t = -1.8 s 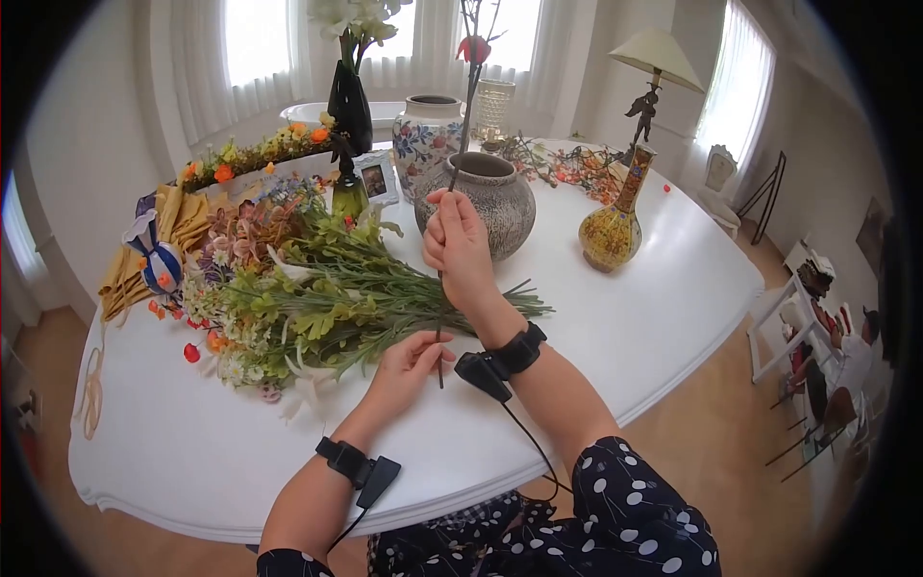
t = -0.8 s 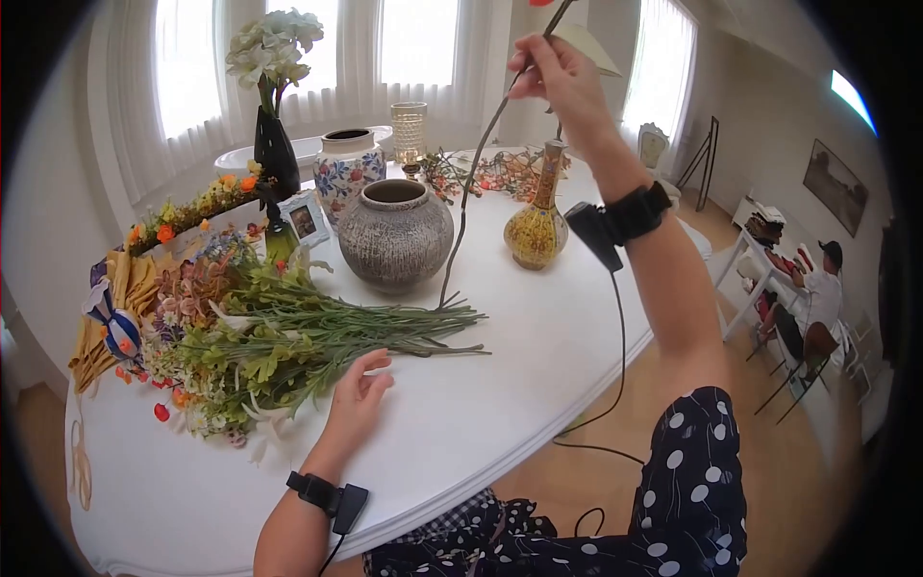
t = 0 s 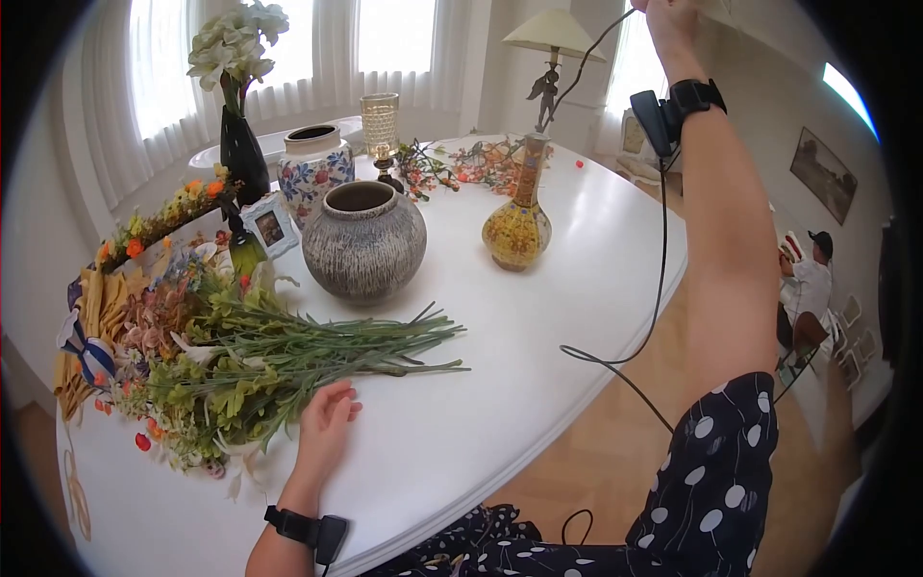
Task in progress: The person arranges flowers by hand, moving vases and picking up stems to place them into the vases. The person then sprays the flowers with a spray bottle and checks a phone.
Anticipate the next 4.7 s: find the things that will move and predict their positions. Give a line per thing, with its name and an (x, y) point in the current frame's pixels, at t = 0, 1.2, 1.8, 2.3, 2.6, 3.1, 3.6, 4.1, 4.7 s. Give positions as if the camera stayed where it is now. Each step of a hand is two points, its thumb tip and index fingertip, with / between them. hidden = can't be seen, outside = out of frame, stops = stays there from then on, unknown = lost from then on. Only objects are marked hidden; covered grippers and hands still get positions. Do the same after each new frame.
red-orange blossom branch: (623, 17) (584, 75) (538, 78) stops
blue flower stem with green leaves: (245, 300) (245, 300) (245, 300) (245, 300) (245, 300) (263, 308) (286, 247) (292, 231) (345, 179)
left hand: (347, 400)/(349, 385) (349, 399)/(352, 386) (348, 401)/(351, 387) (340, 396)/(345, 383) (334, 390)/(337, 376) (319, 387)/(319, 367) (318, 386)/(330, 378) stops
right hand: outside (558, 104)/(553, 109) (522, 154)/(527, 154) (323, 288)/(323, 278) (326, 309)/(326, 302) (325, 331)/(324, 325) (340, 297)/(341, 295) (339, 290)/(341, 288) (352, 248)/(343, 246)

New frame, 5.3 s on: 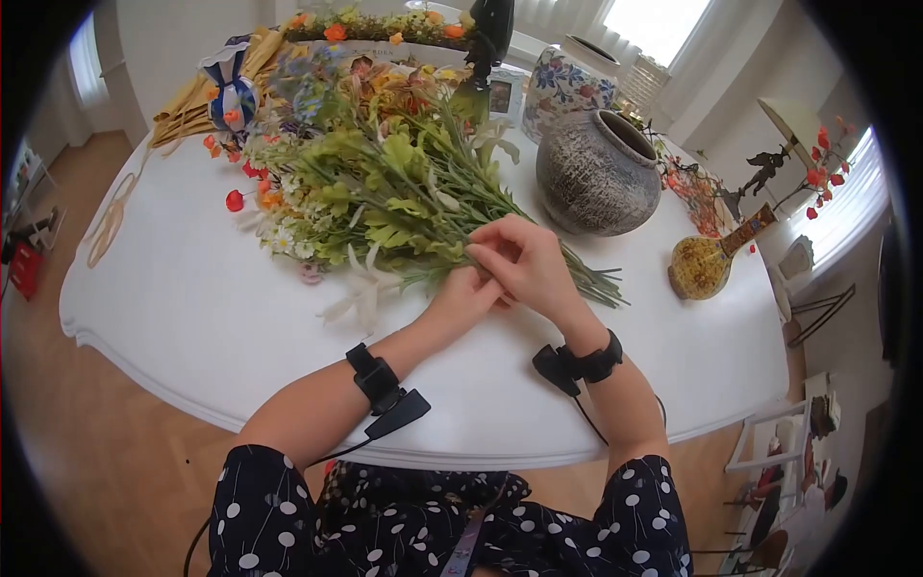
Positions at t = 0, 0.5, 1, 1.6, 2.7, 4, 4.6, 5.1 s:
blue flower stem with green leaves: (392, 180) (385, 175) (378, 180) (379, 179) (378, 202) (434, 217) (440, 209) (437, 205)
dusky pink orchid stem: (404, 98) (404, 98) (413, 105) (408, 64) (473, 76) hidden (868, 190) (821, 182)
left hand: (508, 274)/(515, 281) (500, 258)/(513, 271) (499, 257)/(515, 271) (500, 258)/(519, 268) (509, 262)/(528, 279) stops
right hand: (480, 247)/(481, 239) (468, 163)/(478, 157) (476, 177)/(483, 173) (507, 125)/(517, 121) (526, 169)/(541, 168) unknown

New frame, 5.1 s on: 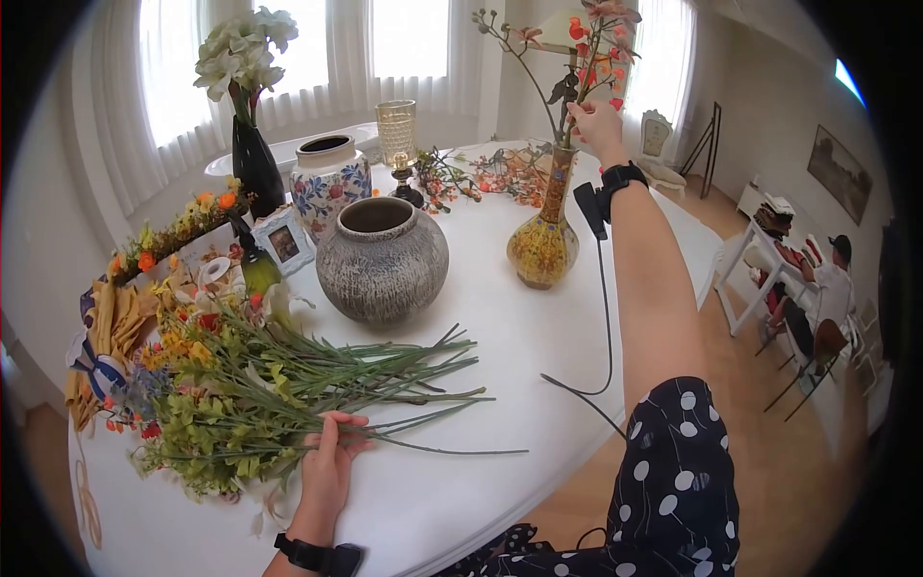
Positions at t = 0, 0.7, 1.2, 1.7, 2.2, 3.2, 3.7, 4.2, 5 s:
blue flower stem with green leaves: (252, 411) (250, 412) (236, 420) (232, 426) (237, 431) (246, 435) (233, 435) (228, 428) (239, 434)
dusky pink orchid stem: (588, 75) (599, 91) stops
yellow flower stem with green leaves: (267, 364) (267, 364) (267, 364) (280, 344) (311, 329) (283, 409) (282, 411) (271, 306) (245, 472)
left hand: (327, 416)/(348, 419) (328, 416)/(350, 419) (333, 420)/(349, 415) (339, 424)/(352, 414) (337, 420)/(350, 418) (331, 434)/(339, 408) (321, 421)/(346, 403) (334, 430)/(354, 410) (341, 432)/(349, 407)
right hand: (571, 101)/(574, 111) (575, 138)/(582, 147) (418, 222)/(419, 215) (315, 416)/(320, 403) (325, 379)/(335, 374) (390, 328)/(382, 321) (361, 414)/(364, 404) (337, 345)/(335, 344) (332, 382)/(326, 374)

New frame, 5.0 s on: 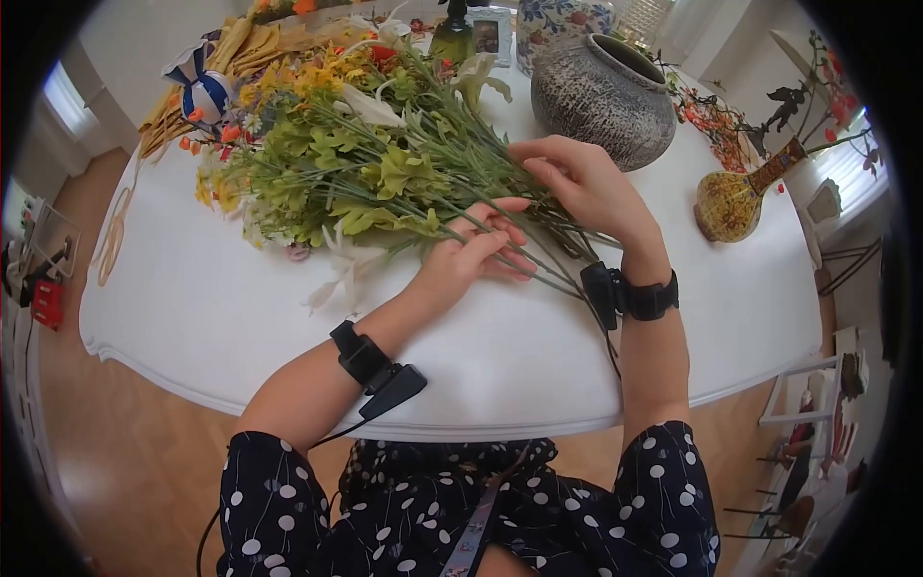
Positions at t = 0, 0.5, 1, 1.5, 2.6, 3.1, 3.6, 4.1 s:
blue flower stem with green leaves: (368, 176) (359, 195) (346, 207) stops
red-orange blossom branch: hidden hidden (454, 114) (457, 63) (456, 96) stops
white lily stem: (425, 144) (425, 144) (425, 144) (425, 144) (425, 144) (430, 184) (483, 107) (483, 127)
left hand: (503, 232)/(522, 211) (500, 216)/(511, 233) (494, 221)/(506, 238) (492, 219)/(506, 238) (506, 246)/(522, 234) (508, 238)/(521, 226) (503, 253)/(519, 225) (503, 248)/(512, 235)
right hand: (528, 172)/(518, 162) (529, 196)/(523, 185) (530, 184)/(524, 176) (565, 130)/(565, 123) (522, 226)/(520, 211) (536, 236)/(531, 235) (593, 157)/(580, 158) (577, 170)/(579, 161)

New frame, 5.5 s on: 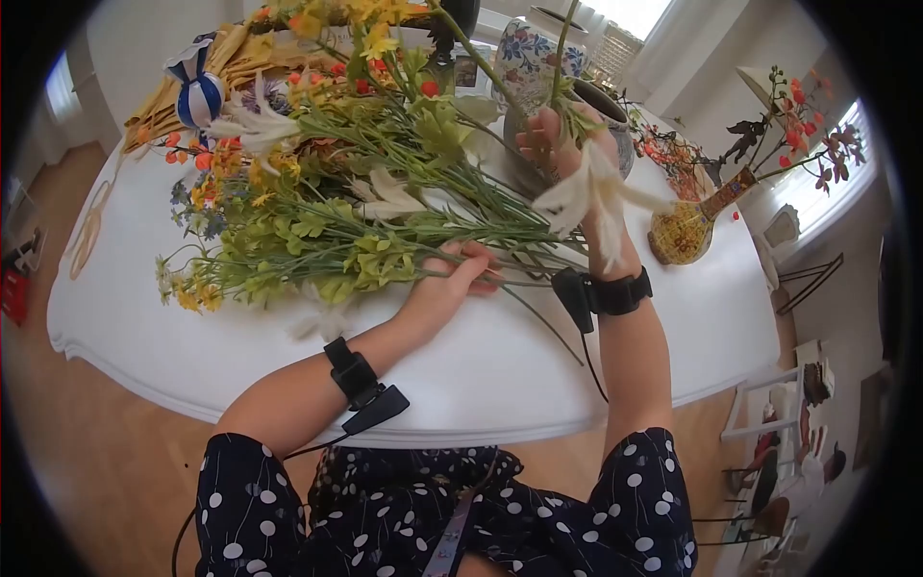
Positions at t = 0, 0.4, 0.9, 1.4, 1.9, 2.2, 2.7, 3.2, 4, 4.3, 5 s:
blue flower stem with green leaves: (314, 242) (314, 237) (309, 239) (343, 226) (338, 215) (333, 221) (325, 225) (319, 229) (311, 230) (309, 232) (323, 234)
yellow flower stem with green leaves: (358, 263) (358, 263) (358, 263) (358, 263) (358, 263) (358, 263) (358, 263) (358, 263) (358, 263) (355, 262) (455, 142)
white lily stem: (584, 166) (554, 103) (478, 191) stops
forked pink orchid stem with buds: (526, 94) (554, 49) (447, 83) (615, 8) (742, 105) (749, 114) (743, 119) (621, 87) (449, 125) (439, 146) (439, 146)
left hand: (483, 257)/(488, 259) (475, 250)/(485, 254) (477, 241)/(495, 248) stops
right hand: (545, 126)/(537, 117) (556, 85)/(527, 84) (470, 75)/(480, 71) (670, 35)/(648, 18) (772, 116)/(753, 114) (765, 124)/(750, 126) (730, 133)/(720, 136) (610, 111)/(613, 112) (487, 167)/(493, 152) (457, 249)/(467, 237) (518, 194)/(519, 189)

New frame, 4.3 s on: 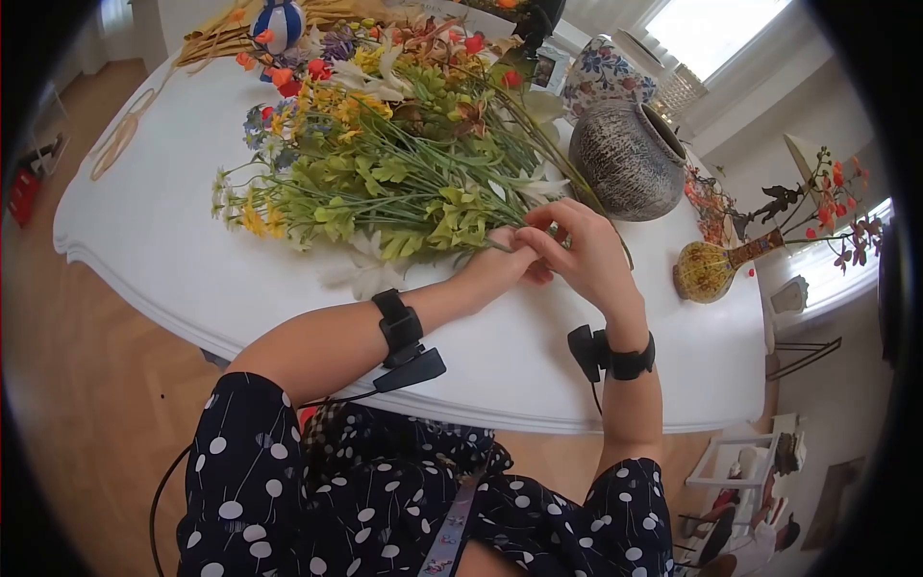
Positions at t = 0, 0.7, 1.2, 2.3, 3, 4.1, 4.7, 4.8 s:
blue flower stem with green leaves: (378, 180) (391, 186) (390, 181) (392, 190) (404, 177) (432, 174) stops
yellow flower stem with green leaves: (433, 219) (555, 135) (575, 110) (580, 172) (800, 151) (878, 239) (818, 241) (817, 241)
right hand: (531, 232)/(539, 224) (592, 197)/(592, 193) (623, 180)/(617, 175) (636, 210)/(631, 210) (763, 199)/(750, 192) (845, 232)/(842, 232) (786, 235)/(789, 240) (784, 233)/(791, 241)

